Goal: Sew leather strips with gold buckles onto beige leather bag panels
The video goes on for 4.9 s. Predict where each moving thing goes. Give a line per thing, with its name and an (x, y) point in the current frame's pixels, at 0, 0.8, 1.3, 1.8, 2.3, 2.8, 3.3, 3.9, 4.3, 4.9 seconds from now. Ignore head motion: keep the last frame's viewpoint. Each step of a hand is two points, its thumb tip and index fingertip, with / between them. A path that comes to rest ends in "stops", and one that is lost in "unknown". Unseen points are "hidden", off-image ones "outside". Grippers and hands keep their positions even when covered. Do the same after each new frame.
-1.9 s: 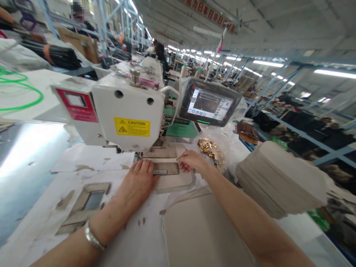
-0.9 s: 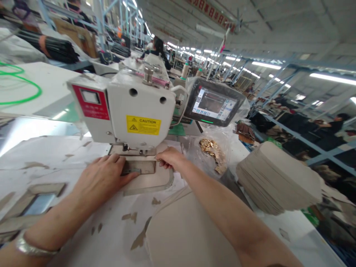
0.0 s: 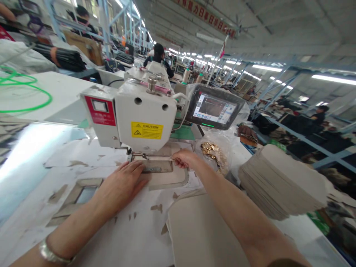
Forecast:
beige leather bag panel: (164, 177) (170, 175) (186, 162) (313, 224) hidden hidden hidden hidden hidden hidden
beige leather strip: (157, 158) (165, 159) (173, 158) (309, 234) hidden hidden hidden hidden hidden hidden
beige leather bag panel: (202, 232) (202, 232) (224, 248) outside (200, 251) (207, 222) (175, 173) (175, 175) stops
left hand: (145, 178)/(146, 168) (193, 209)/(190, 197) (198, 212)/(205, 215) (196, 217)/(200, 226) (186, 208)/(183, 208) (167, 194)/(165, 185) (173, 217)/(167, 192) (172, 215)/(161, 191) (172, 217)/(163, 193) (169, 215)/(163, 194)
right hand: (172, 160)/(174, 161) (182, 161)/(185, 162) (195, 155)/(198, 156) (344, 226)/(355, 226) (237, 218)/(227, 210) (216, 192)/(211, 192) (188, 154)/(185, 153) (185, 155)/(184, 155) (185, 156)/(184, 157) (194, 182)/(188, 170)

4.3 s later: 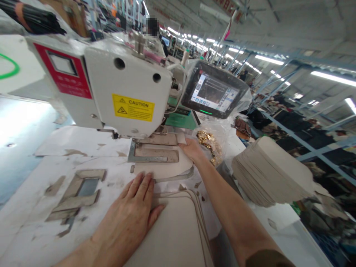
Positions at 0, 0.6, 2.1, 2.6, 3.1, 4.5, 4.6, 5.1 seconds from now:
beige leather bag panel: (167, 163) (166, 163) (164, 153) stops
beige leather strip: hidden hidden hidden hidden hidden (119, 177) (120, 177) (161, 161)
gold buckle: hidden hidden hidden hidden (192, 149) (170, 159) stops
left hand: (162, 206)/(154, 181) (159, 203)/(154, 182) (121, 177)/(122, 181) unknown
right hand: (179, 144)/(178, 145) (187, 170)/(181, 159) unknown

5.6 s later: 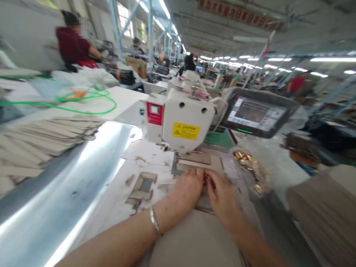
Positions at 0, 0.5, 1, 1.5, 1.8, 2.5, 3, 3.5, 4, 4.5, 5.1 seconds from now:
beige leather strip: (170, 182) (184, 163) (198, 164) (195, 162) (195, 162) (194, 163) (196, 163) (195, 163) (194, 163) (197, 162) (197, 163)
gold buckle: (205, 177) (201, 182) hidden hidden hidden hidden hidden hidden hidden (212, 162) (213, 167)
left hand: (195, 180)/(200, 178) (199, 186)/(206, 161) (196, 189)/(195, 169) (196, 183)/(191, 165) (195, 183)/(189, 164) (195, 181)/(187, 161) (194, 179)/(190, 163) (199, 178)/(198, 164) (191, 176)/(189, 162) stops
right hand: (208, 180)/(201, 173) (202, 185)/(196, 178) (205, 161)/(210, 164) (204, 161)/(207, 163) (203, 163)/(206, 164) (204, 162)/(207, 165) (202, 166)/(211, 170) (203, 164)/(210, 169) (206, 166)/(212, 169) (206, 161)/(212, 162) (208, 164)/(214, 163)

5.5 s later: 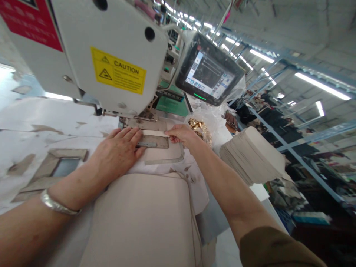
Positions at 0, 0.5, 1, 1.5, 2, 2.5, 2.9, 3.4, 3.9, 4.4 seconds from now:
beige leather bag panel: (159, 151) (159, 151) (159, 151) (159, 151) (160, 150) (163, 150) (161, 150) (167, 148) (157, 151) (140, 150)
beige leather strip: (152, 133) (152, 133) (150, 133) (145, 132) (152, 133) (154, 133) (152, 132) (146, 132) (148, 133) (129, 130)
left hand: (144, 147)/(142, 132) (144, 147)/(143, 132) (144, 147)/(142, 132) (164, 149)/(167, 138) (144, 148)/(138, 134) (158, 146)/(141, 136) (150, 148)/(142, 135) (169, 148)/(166, 140) (134, 145)/(127, 133) (109, 144)/(101, 135)
right hand: (165, 133)/(171, 132) (164, 133)/(172, 132) (163, 135)/(172, 135) (164, 135)/(170, 138) (168, 136)/(170, 137) (168, 136)/(171, 137) (168, 136)/(170, 138) (168, 137)/(171, 138) (169, 137)/(171, 139) (153, 135)/(156, 137)

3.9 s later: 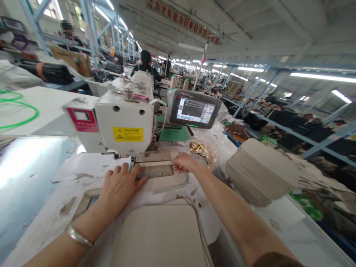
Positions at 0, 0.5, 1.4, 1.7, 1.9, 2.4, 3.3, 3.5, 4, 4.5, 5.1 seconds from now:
beige leather bag panel: (164, 178) (148, 180) (138, 176) (151, 176) (158, 175) (163, 173) (185, 158) (190, 159) (208, 179) (206, 190) (192, 178)
beige leather strip: (154, 163) (139, 164) (132, 161) (143, 160) (151, 160) (154, 160) (177, 158) (183, 158) (200, 178) (194, 193) (190, 183)
gold buckle: hidden hidden hidden hidden hidden hidden (199, 150) (205, 153) (229, 168) (223, 167) (196, 147)
left hand: (144, 176)/(138, 167) (125, 179)/(119, 172) (117, 175)/(111, 168) (126, 176)/(123, 166) (128, 177)/(128, 169) (148, 183)/(145, 189) (169, 204)/(169, 208) (170, 207)/(171, 206) (173, 208)/(172, 204) (177, 175)/(170, 163) (176, 173)/(173, 171)
right hand: (173, 163)/(174, 165) (159, 164)/(161, 166) (151, 161)/(152, 163) (162, 160)/(163, 162) (169, 160)/(170, 162) (172, 159)/(173, 161) (196, 154)/(199, 148) (201, 157)/(201, 144) (225, 171)/(223, 150) (221, 175)/(207, 150) (227, 146)/(206, 147)

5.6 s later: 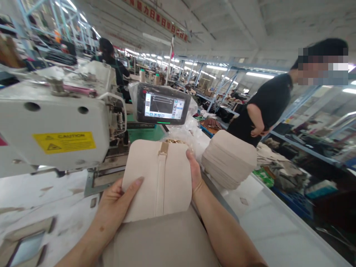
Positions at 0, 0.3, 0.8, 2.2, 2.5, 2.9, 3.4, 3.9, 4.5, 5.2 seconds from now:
beige leather bag panel: (158, 182) (158, 181) (154, 190) (160, 207) (158, 209) (158, 219) (153, 226) (149, 228) (149, 219) (148, 211)
beige leather strip: (160, 185) (160, 185) (146, 195) (162, 211) (163, 211) (164, 219) (160, 220) (156, 224) (156, 221) (153, 217)
gold buckle: (164, 148) (164, 149) (154, 155) (152, 165) (152, 166) (146, 177) (142, 183) (143, 182) (144, 179) (146, 173)
left hand: (144, 180)/(142, 178) (144, 180)/(143, 180) (148, 182)/(143, 175) (140, 177)/(134, 160) (143, 180)/(136, 163) (143, 189)/(145, 167) (141, 193)/(141, 175) (138, 193)/(134, 185) (137, 192)/(132, 179) (143, 193)/(143, 185)
right hand: (186, 150)/(170, 155) (185, 150)/(169, 156) (174, 160)/(161, 167) (175, 163)/(167, 162) (174, 162)/(166, 164) (170, 164)/(163, 170) (158, 187)/(153, 185) (149, 199)/(147, 186) (151, 194)/(151, 181) (157, 186)/(155, 176)

